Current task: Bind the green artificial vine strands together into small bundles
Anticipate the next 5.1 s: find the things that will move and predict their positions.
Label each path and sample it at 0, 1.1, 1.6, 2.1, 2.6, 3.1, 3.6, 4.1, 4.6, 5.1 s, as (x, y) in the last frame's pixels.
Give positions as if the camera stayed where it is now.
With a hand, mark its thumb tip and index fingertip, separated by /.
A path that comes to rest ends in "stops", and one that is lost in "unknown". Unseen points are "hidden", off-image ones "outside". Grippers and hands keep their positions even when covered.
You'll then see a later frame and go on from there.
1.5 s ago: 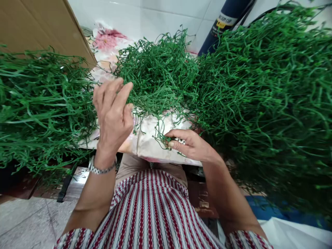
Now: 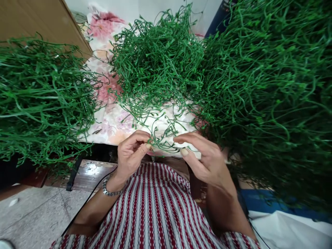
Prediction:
small bunch of green vine strands: (162, 142) (162, 142) (156, 135) (159, 145) (160, 148) (162, 148) (161, 156) (158, 151) (156, 150) (155, 152)
left hand: (150, 144)/(150, 143) (156, 141)/(162, 137) (154, 136)/(148, 132) (160, 147)/(160, 146) (156, 149)/(157, 157) (156, 148)/(159, 155) (151, 158)/(151, 169) (157, 148)/(160, 150) (150, 150)/(154, 143) (148, 150)/(154, 152)
right hand: (183, 151)/(175, 143) (172, 140)/(167, 132) (157, 154)/(156, 154) (162, 145)/(155, 136) (160, 149)/(157, 144) (159, 151)/(156, 141) (162, 161)/(168, 164) (159, 152)/(159, 140) (153, 156)/(153, 145) (156, 153)/(154, 151)

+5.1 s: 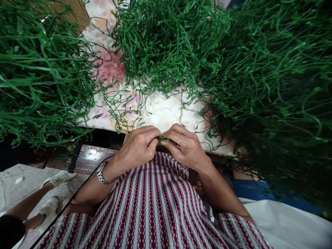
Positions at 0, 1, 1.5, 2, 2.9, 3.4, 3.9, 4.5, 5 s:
small bunch of green vine strands: (161, 140) (172, 147) (166, 148) (169, 132) (158, 144) (165, 133) (165, 131) (167, 134) (174, 135)
left hand: (154, 138)/(160, 140) (159, 146)/(159, 154) (166, 142)/(159, 152) (165, 126)/(163, 128) (163, 121)/(159, 124) (167, 110)/(164, 114) (161, 121)/(173, 112) (159, 131)/(162, 132) (154, 129)/(158, 134)
right hand: (163, 142)/(161, 140) (167, 152)/(181, 154) (205, 138)/(198, 146) (163, 135)/(164, 127) (156, 144)/(158, 149) (184, 141)/(182, 130) (171, 134)/(165, 129) (171, 134)/(168, 132) (180, 138)/(178, 127)

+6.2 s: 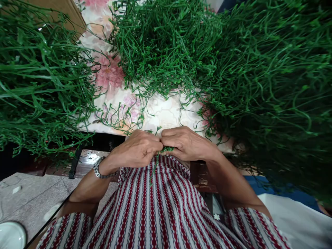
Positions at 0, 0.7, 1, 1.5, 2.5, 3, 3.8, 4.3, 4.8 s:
small bunch of green vine strands: (163, 150) (162, 154) (159, 153) (160, 154) (177, 168) (155, 135) (154, 133) (156, 135) (158, 133)
left hand: (150, 147)/(147, 155) (146, 149)/(142, 157) (147, 148)/(144, 156) (145, 148)/(142, 156) (158, 128)/(158, 130) (151, 122)/(148, 126) (152, 132)/(150, 125) (151, 135)/(152, 135) (152, 127)/(150, 127)
right hand: (162, 150)/(170, 150) (168, 147)/(173, 155) (165, 144)/(169, 151) (164, 148)/(168, 154) (162, 157)/(161, 149) (149, 144)/(151, 126) (154, 138)/(152, 128) (157, 136)/(156, 134) (153, 134)/(155, 118)

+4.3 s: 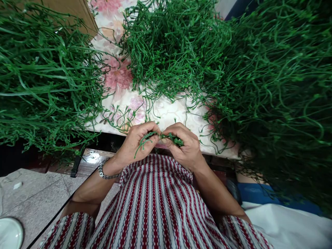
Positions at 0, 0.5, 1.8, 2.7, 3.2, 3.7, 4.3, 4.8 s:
small bunch of green vine strands: (163, 138) (165, 135) (166, 142) (164, 155) (172, 138) (166, 131) (168, 133) (173, 137)
left hand: (158, 137)/(159, 138) (160, 130)/(158, 130) (158, 140)/(162, 141) (154, 146)/(153, 156) (158, 132)/(160, 133) (163, 127)/(163, 129) (164, 127)/(165, 125) (165, 126)/(165, 127)
right hand: (164, 139)/(163, 136) (160, 137)/(163, 121) (172, 139)/(166, 137) (172, 149)/(175, 154) (185, 134)/(181, 137) (166, 129)/(168, 135) (156, 134)/(159, 134) (165, 136)/(166, 134)

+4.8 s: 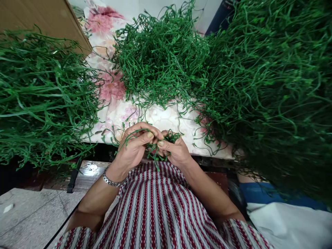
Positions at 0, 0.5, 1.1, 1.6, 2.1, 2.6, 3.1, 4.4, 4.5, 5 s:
small bunch of green vine strands: (164, 142) (162, 145) (172, 159) hidden hidden hidden hidden hidden hidden hidden
small bunch of green vine strands: hidden hidden (140, 138) (144, 136) (140, 130) (155, 138) (156, 139) (174, 132) (175, 135) (173, 139)
left hand: (155, 133)/(156, 134) (151, 132)/(152, 135) (157, 129)/(151, 133) (157, 124)/(158, 125) (159, 122)/(165, 123) (142, 130)/(148, 116) (145, 140)/(146, 137) (170, 132)/(175, 127) (171, 131)/(176, 130) (168, 131)/(171, 135)
right hand: (157, 142)/(158, 140) (161, 146)/(157, 142) (165, 158)/(164, 159) unknown

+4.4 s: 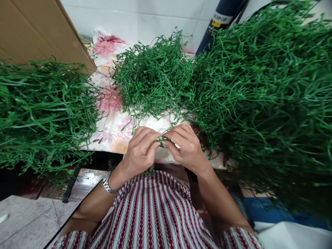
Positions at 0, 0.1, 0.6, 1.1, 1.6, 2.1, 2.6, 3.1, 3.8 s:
small bunch of green vine strands: (161, 141) (161, 143) (159, 147) (156, 155) (153, 177) (140, 171) (151, 153) (152, 168) (147, 153)
left hand: (156, 141)/(161, 136) (158, 139)/(163, 139) (156, 140)/(158, 143) (156, 146)/(159, 149) (153, 168)/(148, 180) (154, 160)/(155, 166) (154, 143)/(153, 144) (156, 162)/(150, 167) (151, 139)/(150, 140)
right hand: (164, 141)/(164, 137) (163, 141)/(163, 137) (162, 143)/(161, 136) (165, 146)/(159, 145) (164, 176)/(171, 178) (173, 165)/(170, 171) (149, 150)/(155, 150) (154, 170)/(163, 172) (144, 156)/(148, 140)

